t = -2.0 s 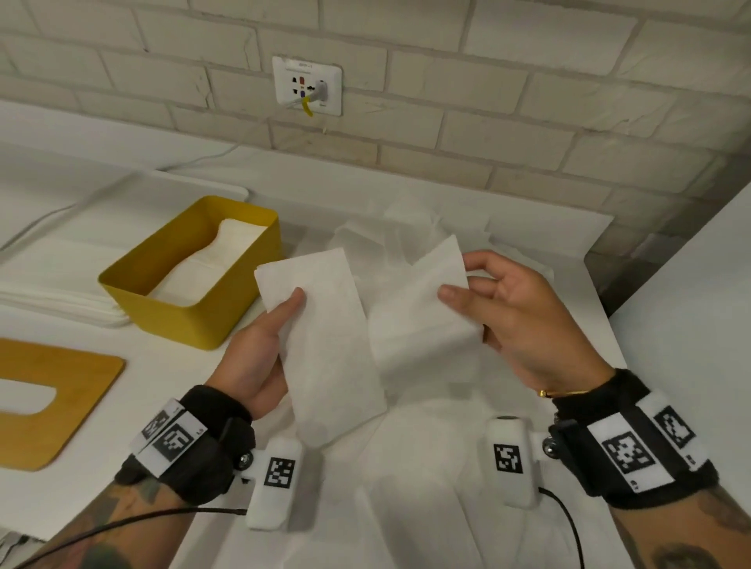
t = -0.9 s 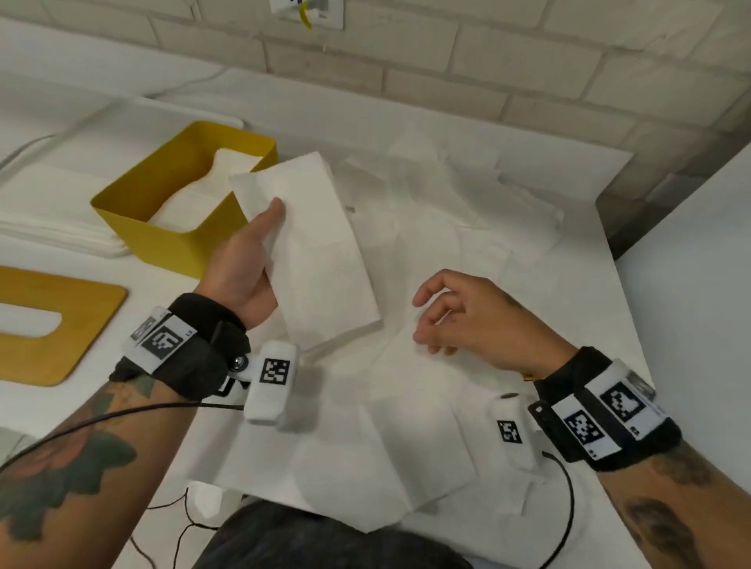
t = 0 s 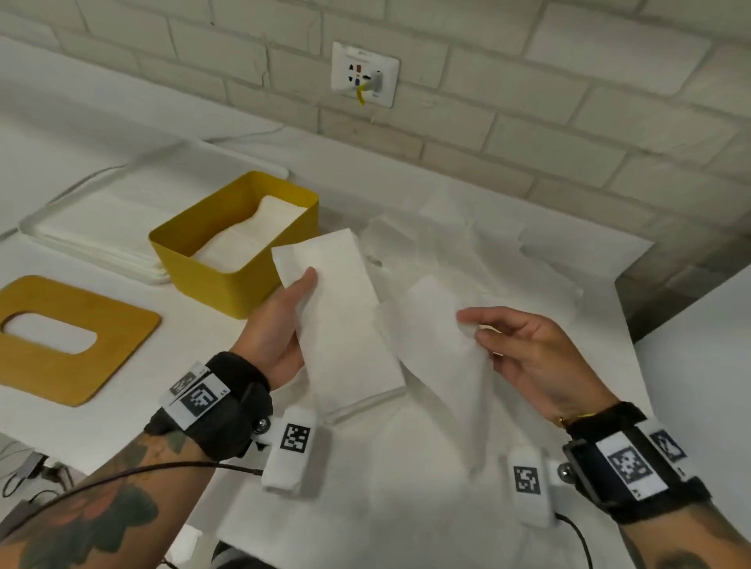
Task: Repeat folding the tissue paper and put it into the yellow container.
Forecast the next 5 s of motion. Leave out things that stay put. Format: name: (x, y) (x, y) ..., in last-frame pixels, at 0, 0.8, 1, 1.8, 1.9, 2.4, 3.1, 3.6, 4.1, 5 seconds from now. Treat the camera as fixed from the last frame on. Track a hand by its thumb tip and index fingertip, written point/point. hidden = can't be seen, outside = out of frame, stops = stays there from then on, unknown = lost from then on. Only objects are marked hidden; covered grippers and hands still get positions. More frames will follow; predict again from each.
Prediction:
stack of folded white tissues: (341, 323) (366, 320) (366, 318) (324, 305) (325, 308) (322, 311) (318, 306) (315, 313) (324, 312) (348, 338)
white tissue sheet: (444, 358) (367, 320) (366, 319) hidden hidden hidden hidden hidden hidden hidden
white tissue sheet: hidden hidden hidden (452, 313) (452, 313) (446, 316) (541, 284) (488, 356) (449, 368) (408, 251)
left hand: (315, 271)/(331, 267) (294, 248)/(366, 264) (300, 244)/(369, 263) (304, 259)/(314, 254) (306, 262)/(316, 257) (299, 266)/(307, 258) (297, 260)/(304, 251) (292, 269)/(297, 260) (301, 268)/(308, 264) (329, 286)/(345, 278)
right hand: (476, 334)/(460, 317) (395, 312)/(385, 280) (393, 311)/(384, 278) (448, 356)/(450, 350) (487, 319)/(487, 322) (462, 313)/(470, 321) (568, 243)/(567, 236) (487, 346)/(473, 329) (442, 338)/(463, 335) (447, 234)/(468, 224)

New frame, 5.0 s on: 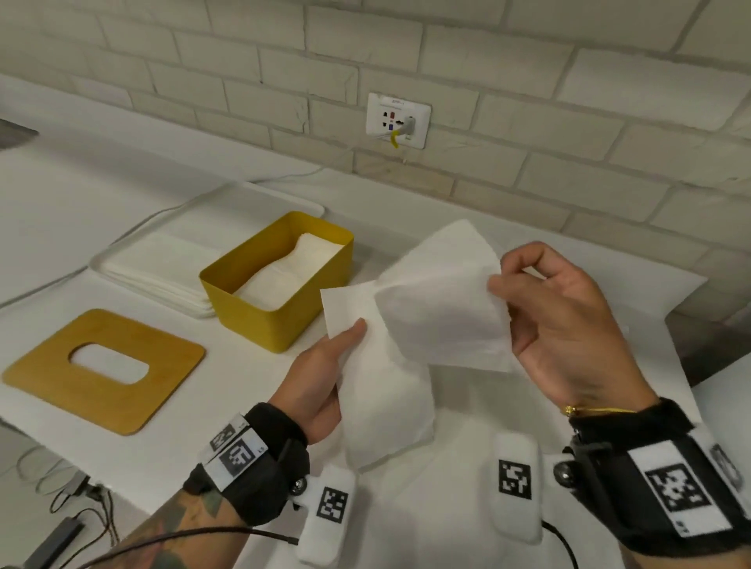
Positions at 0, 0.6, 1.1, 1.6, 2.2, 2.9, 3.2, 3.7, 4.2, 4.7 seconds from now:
stack of folded white tissues: (381, 378) (396, 380) (357, 342) (306, 300) (344, 335) (337, 344) (324, 293) (281, 231) (289, 270) (276, 250)
white tissue sheet: (446, 303) (395, 379) hidden hidden hidden hidden hidden hidden hidden hidden
left hand: (364, 325)/(378, 316) (329, 305)/(396, 323) (354, 297)/(373, 300) (298, 249)/(320, 251) (320, 331)/(334, 293) (328, 346)/(330, 293) (296, 317)/(306, 279) (232, 241)/(246, 203) (238, 278)/(259, 269) (270, 300)/(268, 310)
right hand: (484, 283)/(505, 274) (430, 376)/(419, 352) (384, 327)/(411, 303) (312, 370)/(335, 347) (370, 334)/(365, 310) (349, 343)/(350, 329) (369, 257)/(371, 248) (329, 199)/(338, 190) (338, 243)/(343, 231) (290, 278)/(277, 283)

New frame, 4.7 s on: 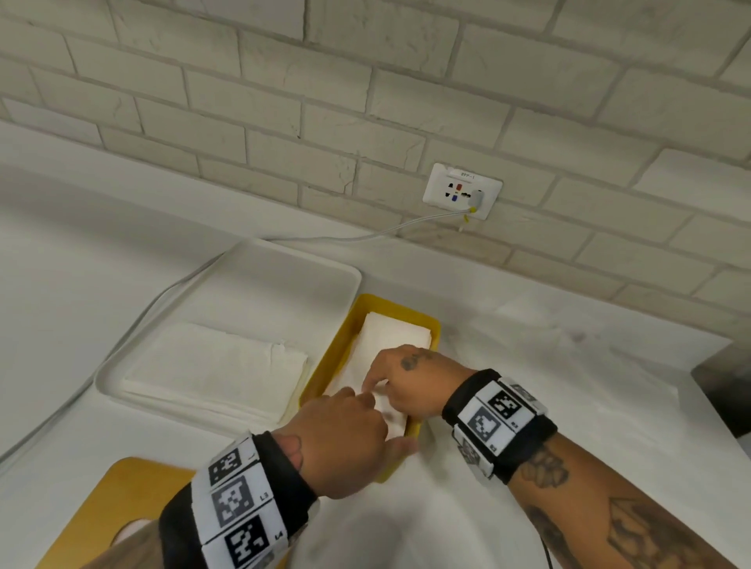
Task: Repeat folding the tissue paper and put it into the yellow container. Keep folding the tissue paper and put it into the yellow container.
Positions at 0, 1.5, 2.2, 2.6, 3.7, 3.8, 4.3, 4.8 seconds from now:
stack of folded white tissues: (373, 358) (383, 385) stops
stack of folded white tissues: hidden (497, 499) (505, 512) (484, 513) (603, 533) (597, 549) outside outside
white tissue sheet: hidden hidden hidden hidden hidden hidden (590, 473) (558, 472)
left hand: (403, 439)/(378, 437) (471, 526)/(449, 475) (488, 476)/(495, 413) (460, 494)/(468, 437) (584, 550)/(569, 526) (568, 559)/(554, 531) (501, 502)/(525, 524) (477, 538)/(479, 508)
right hand: (389, 388)/(363, 390) (560, 522)/(577, 500) (560, 553)/(508, 522) (545, 558)/(494, 517) (635, 452)/(628, 459) (634, 498)/(627, 490) outside/(555, 566) (610, 477)/(628, 469)

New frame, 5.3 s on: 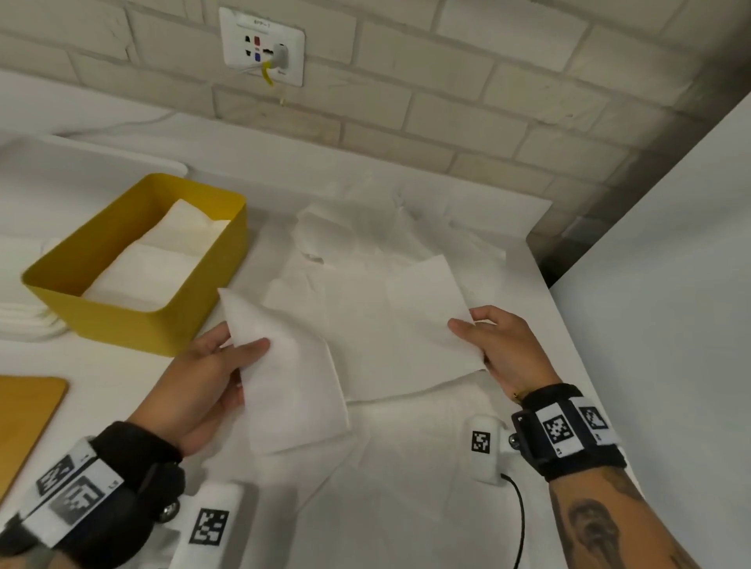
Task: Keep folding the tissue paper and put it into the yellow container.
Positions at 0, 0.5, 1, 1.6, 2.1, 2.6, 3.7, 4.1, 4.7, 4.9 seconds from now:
stack of folded white tissues: (287, 378) (306, 386) (298, 367) (305, 374) (311, 365) (301, 362) (268, 368) (279, 366) (275, 374) (272, 370)
white tissue sheet: (397, 332) (397, 340) (384, 343) (363, 310) (309, 363) (300, 359) hidden hidden hidden hidden
white tissue sheet: hidden hidden hidden hidden hidden hidden (373, 343) (392, 336) (426, 358) (417, 355)
left hand: (265, 344)/(278, 323) (289, 359)/(298, 335) (284, 361)/(296, 326) (274, 343)/(290, 324) (263, 330)/(294, 331) (272, 328)/(292, 318) (253, 331)/(262, 314) (261, 323)/(273, 313) (259, 328)/(270, 315) (256, 326)/(267, 314)
right hand: (447, 321)/(456, 319) (446, 333)/(452, 317) (401, 317)/(425, 336) (381, 286)/(381, 266) (328, 331)/(332, 317) (319, 320)/(333, 307) (379, 324)/(402, 322) (425, 289)/(425, 287) (441, 323)/(459, 329) (450, 312)/(457, 323)

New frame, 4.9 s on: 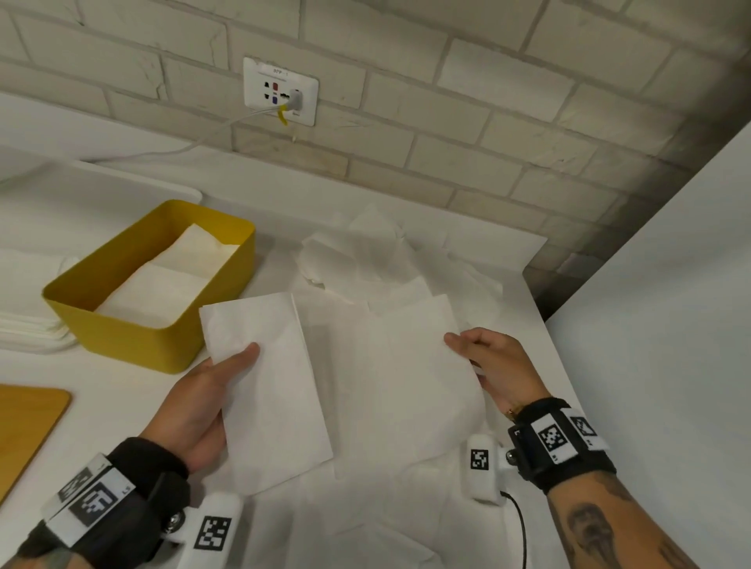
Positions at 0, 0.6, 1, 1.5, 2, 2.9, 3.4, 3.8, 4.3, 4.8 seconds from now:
stack of folded white tissues: (269, 391) (276, 391) (278, 392) (272, 392) (288, 390) (295, 384) (275, 378) (274, 379) (281, 369) (277, 339)
white tissue sheet: (411, 381) (431, 368) (437, 367) (399, 371) (379, 376) (295, 382) hidden hidden hidden hidden
white tissue sheet: hidden hidden hidden hidden hidden hidden (386, 428) (383, 422) (401, 394) (429, 337)
left hand: (256, 346)/(267, 335) (263, 347)/(274, 337) (263, 348)/(279, 340) (257, 348)/(272, 339) (273, 345)/(288, 340) (234, 314)/(299, 328) (254, 331)/(272, 327) (252, 334)/(265, 326) (260, 324)/(276, 317) (263, 294)/(282, 293)
right hand: (445, 340)/(451, 351) (474, 319)/(481, 328) (456, 339)/(452, 331) (407, 344)/(420, 330) (385, 339)/(395, 355) (315, 361)/(331, 332) (402, 343)/(409, 337) (396, 358)/(416, 348) (439, 332)/(437, 327) (462, 305)/(463, 298)

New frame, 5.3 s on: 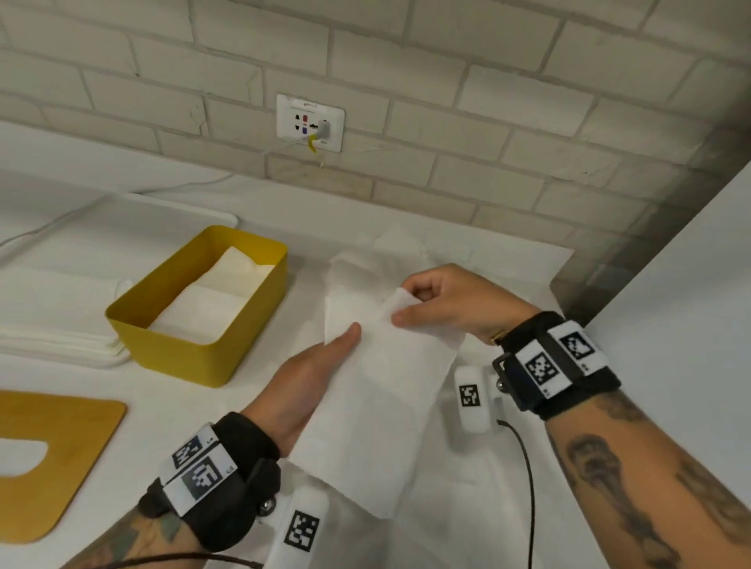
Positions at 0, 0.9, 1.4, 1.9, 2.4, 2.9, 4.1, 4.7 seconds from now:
stack of folded white tissues: (346, 323) (373, 383) (368, 398) (321, 378) (315, 385) (317, 375) (297, 379) (305, 413)
white tissue sheet: (378, 405) (389, 387) (368, 398) hidden hidden hidden hidden hidden
white tissue sheet: hidden hidden hidden (446, 368) (445, 364) (481, 352) (403, 369) (342, 328)
left hand: (359, 332)/(384, 339) (346, 333)/(371, 327) (346, 335)/(372, 339) (295, 321)/(309, 317) (288, 327)/(304, 321) (289, 318)/(304, 313) (264, 326)/(278, 324) (298, 330)/(322, 325)
right hand: (392, 319)/(392, 313) (398, 342)/(401, 303) (378, 339)/(400, 308) (459, 355)/(465, 351) (449, 338)/(465, 339) (520, 301)/(504, 294) (382, 417)/(388, 405) (389, 295)/(397, 253)

